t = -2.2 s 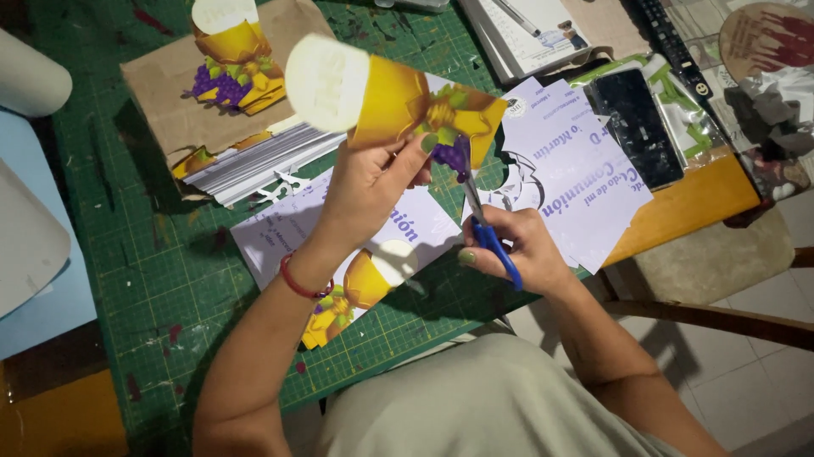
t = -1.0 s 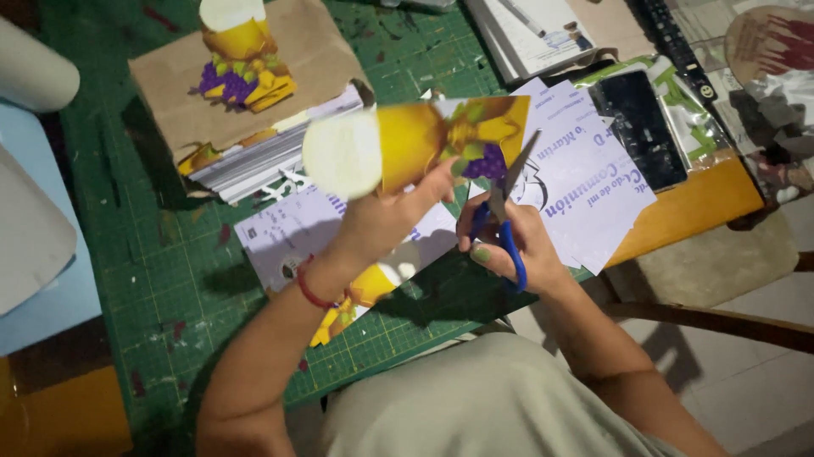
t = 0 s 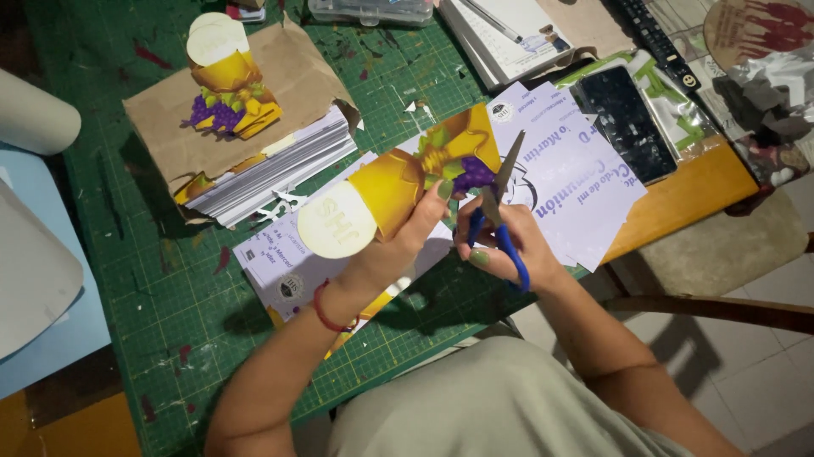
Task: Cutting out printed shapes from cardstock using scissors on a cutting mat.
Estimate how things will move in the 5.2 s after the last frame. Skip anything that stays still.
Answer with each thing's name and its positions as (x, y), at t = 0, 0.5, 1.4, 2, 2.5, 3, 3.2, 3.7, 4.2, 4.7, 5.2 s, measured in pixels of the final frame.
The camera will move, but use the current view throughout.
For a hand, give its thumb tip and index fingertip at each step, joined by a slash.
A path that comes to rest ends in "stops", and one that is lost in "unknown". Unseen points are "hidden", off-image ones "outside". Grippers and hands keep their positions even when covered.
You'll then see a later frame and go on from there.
yellow chalice cutout: (397, 188) (401, 195) (431, 217) (441, 223) (430, 219) (411, 225) (409, 227) (411, 228) (445, 231) (449, 232) (459, 232)
left hand: (444, 201)/(434, 168) (449, 207)/(431, 171) (442, 184)/(445, 218) (450, 192)/(436, 232) (437, 190)/(415, 233) (433, 196)/(410, 242) (433, 199)/(413, 246) (439, 201)/(403, 246) (455, 199)/(435, 245) (455, 202)/(425, 240) (456, 202)/(427, 245)
right hand: (465, 258)/(452, 232) (460, 250)/(458, 230) (469, 240)/(466, 226) (466, 240)/(462, 231) (471, 244)/(472, 235) (482, 253)/(487, 246) (484, 253)/(490, 247) (482, 253)/(487, 246) (465, 239)/(468, 233) (473, 243)/(471, 235) (478, 235)/(480, 232)

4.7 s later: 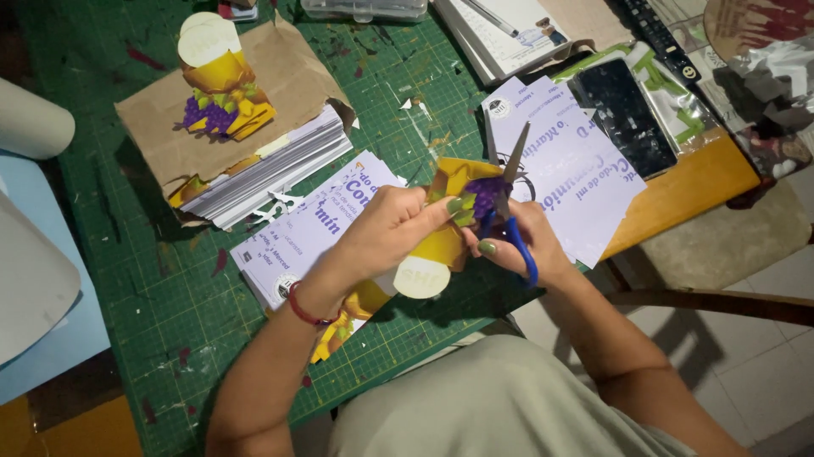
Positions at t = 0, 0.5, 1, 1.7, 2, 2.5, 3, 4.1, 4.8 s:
blue-handled scissors: (504, 207) (505, 204) (504, 204) (532, 178) (559, 158) (488, 209) (462, 234) (457, 235) (482, 226)
yellow chalice cutout: (445, 231) (455, 231) (436, 226) (456, 214) (479, 118) (461, 126) (462, 151) (462, 160) (450, 149)
left hand: (450, 201)/(421, 240) (452, 201)/(423, 244) (455, 195)/(441, 245) (433, 198)/(438, 213) (457, 196)/(459, 168) (433, 170)/(431, 172) (411, 184)/(415, 190) (413, 188)/(419, 192) (440, 198)/(438, 205)
right hand: (470, 242)/(467, 233) (475, 234)/(477, 231) (486, 236)/(491, 234) (500, 217)/(509, 202) (519, 173)/(522, 171) (453, 236)/(450, 217) (443, 279)/(444, 243) (444, 285)/(453, 261) (447, 260)/(449, 243)

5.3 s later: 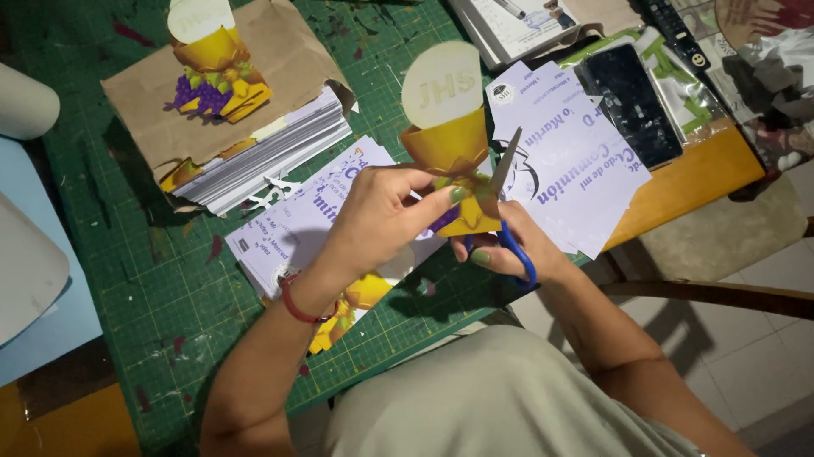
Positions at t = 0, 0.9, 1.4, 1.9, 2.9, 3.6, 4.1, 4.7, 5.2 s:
blue-handled scissors: (496, 209) (508, 193) (507, 180) (475, 218) (470, 221) (469, 224) (482, 218) (478, 224) (481, 214)
yellow chalice cutout: (452, 146) (459, 159) (455, 150) (451, 138) (456, 148) (457, 151) (465, 147) (463, 155) (468, 143)
left hand: (460, 196)/(459, 196) (482, 196)/(477, 214) (470, 200)/(456, 217) (439, 171)/(431, 193) (430, 179)/(429, 190) (424, 181)/(424, 195) (452, 186)/(456, 197) (443, 186)/(448, 195) (438, 201)/(441, 194)
right hand: (474, 256)/(445, 237) (461, 242)/(450, 228) (455, 241)/(454, 235) (448, 250)/(456, 241) (452, 270)/(459, 247) (458, 268)/(468, 251) (442, 275)/(456, 244) (460, 283)/(464, 255) (469, 265)/(469, 239)

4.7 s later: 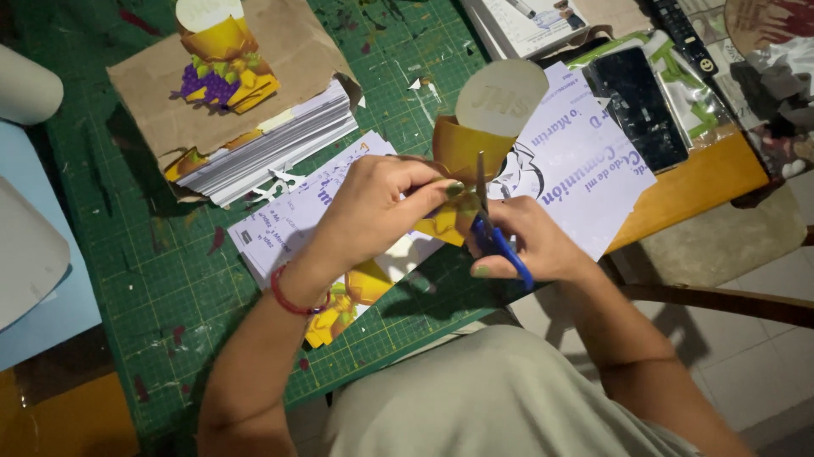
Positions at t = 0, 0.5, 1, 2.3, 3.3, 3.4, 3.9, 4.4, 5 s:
blue-handled scissors: (485, 220) (488, 210) (478, 216) (484, 216) (503, 187) (506, 186) (507, 185) (509, 185) (501, 249)
left hand: (452, 180)/(456, 190) (446, 196)/(449, 189) (439, 179)/(441, 187) (454, 185)/(454, 190) (481, 189)/(471, 201) (477, 187)/(473, 204) (491, 191)/(475, 227) (504, 192)/(487, 218) (466, 184)/(444, 218)
right hand: (466, 278)/(470, 251) (475, 261)/(475, 236) (467, 272)/(468, 245) (449, 255)/(458, 239) (454, 247)/(450, 241) (454, 248)/(450, 242) (459, 248)/(449, 230) (452, 247)/(452, 231) (463, 242)/(469, 242)

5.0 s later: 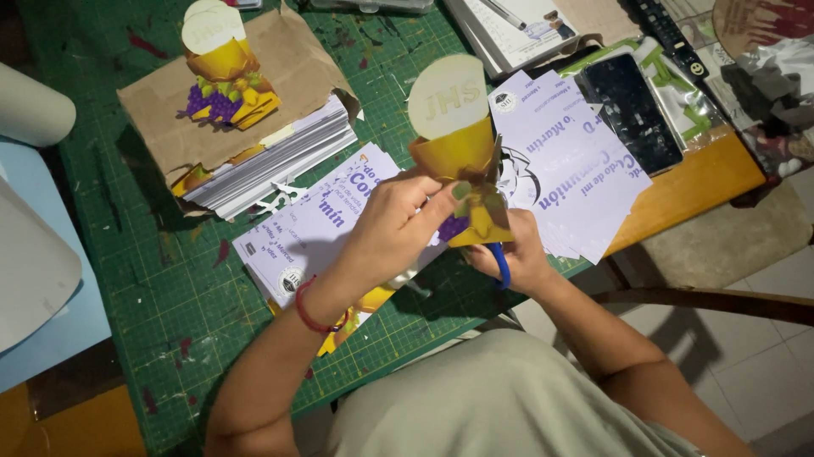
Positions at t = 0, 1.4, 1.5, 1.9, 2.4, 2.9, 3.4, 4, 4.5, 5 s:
blue-handled scissors: (499, 254) (479, 222) (499, 250) (491, 185) (494, 181) (492, 171) (518, 170) (497, 191) (498, 191) (508, 189)
yellow chalice cutout: (459, 155) (456, 161) (452, 159) (453, 183) (460, 187) (462, 185) (452, 169) (214, 92) hidden hidden
left hand: (460, 191)/(441, 225) (443, 186)/(426, 209) (450, 195)/(429, 220) (469, 209)/(472, 169) (466, 206)/(468, 163) (470, 207)/(472, 164) (458, 197)/(449, 186) (218, 112)/(218, 103) (288, 149)/(270, 136) (333, 244)/(289, 202)
right hand: (461, 248)/(467, 248) (461, 257)/(472, 246) (456, 260)/(474, 243) (464, 265)/(478, 219) (462, 269)/(472, 218) (470, 268)/(474, 214) (479, 212)/(481, 200) (470, 217)/(473, 219) (469, 212)/(473, 212) (477, 207)/(479, 204)

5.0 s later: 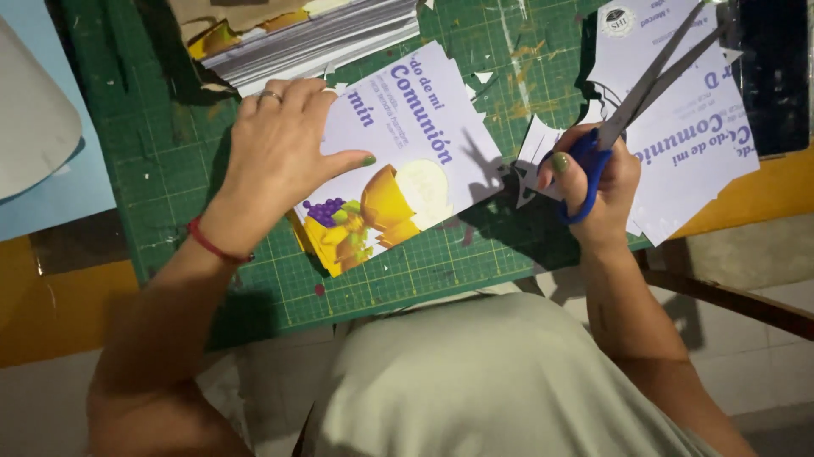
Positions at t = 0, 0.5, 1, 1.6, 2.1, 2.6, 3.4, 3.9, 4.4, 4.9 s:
blue-handled scissors: (603, 140) (604, 142) (600, 141) (605, 132) (621, 127) (579, 141) (509, 177) (513, 170) (519, 156) (528, 146)
lilac communion card with chalice print: (388, 159) (382, 160) (374, 163) outside (560, 12) outside outside outside outside outside
left hand: (368, 162)/(326, 101) (343, 148)/(324, 96) (326, 136)/(317, 107) outside (476, 68)/outside (412, 24)/outside (423, 41)/outside (423, 48)/outside (445, 67)/outside (471, 74)/(442, 4)
right hand: (558, 155)/(556, 151) (559, 159)/(558, 151) (551, 160)/(554, 155) (560, 154)/(560, 136) (572, 147)/(570, 152) (532, 178)/(534, 155) (481, 222)/(492, 196) (482, 211)/(501, 204) (487, 196)/(500, 182) (492, 173)/(502, 167)

